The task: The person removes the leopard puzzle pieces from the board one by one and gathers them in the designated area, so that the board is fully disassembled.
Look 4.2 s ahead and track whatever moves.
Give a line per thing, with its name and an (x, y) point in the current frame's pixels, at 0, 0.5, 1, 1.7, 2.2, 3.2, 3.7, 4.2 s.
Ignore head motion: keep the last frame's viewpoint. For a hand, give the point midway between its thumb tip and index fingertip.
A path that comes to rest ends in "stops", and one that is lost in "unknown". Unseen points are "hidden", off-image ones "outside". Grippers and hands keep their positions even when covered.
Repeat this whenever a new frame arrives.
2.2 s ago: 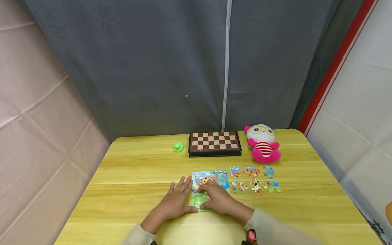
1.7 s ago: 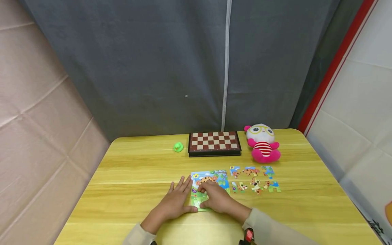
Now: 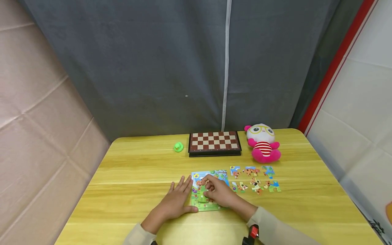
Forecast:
green grass puzzle piece: (202, 195) (205, 195) (210, 196) (226, 200) (240, 203) (242, 206) stops
right hand: (202, 192) (204, 190) (210, 192) (226, 195) (240, 198) stops

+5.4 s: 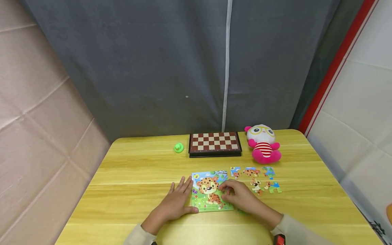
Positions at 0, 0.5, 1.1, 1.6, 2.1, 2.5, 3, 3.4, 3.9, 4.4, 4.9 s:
leopard body puzzle piece: (213, 201) (213, 201) (213, 200) (213, 199) (213, 198) (213, 196) (214, 195) (215, 194) (224, 195) (239, 196) (253, 199)
right hand: (220, 196) (210, 198) (209, 202) (209, 203) (209, 201) (209, 199) (209, 195) (212, 195) (220, 195) (234, 197) (248, 199)

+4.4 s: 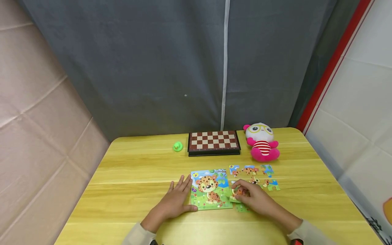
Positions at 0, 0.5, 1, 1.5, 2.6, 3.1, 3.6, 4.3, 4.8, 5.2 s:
leopard body puzzle piece: (238, 195) (252, 197) (260, 199) (260, 201) stops
right hand: (233, 195) (247, 197) (255, 200) (255, 201) (252, 198) (241, 195) (228, 195) (220, 198) stops

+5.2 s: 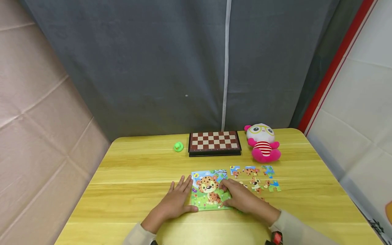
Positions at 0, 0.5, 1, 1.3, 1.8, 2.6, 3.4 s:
green puzzle piece with leopard tail: (225, 197) (224, 197) (227, 198) (234, 197) (251, 199) (277, 203) hidden
right hand: (220, 200) (221, 197) (226, 194) (234, 194) (251, 194) (276, 199) unknown

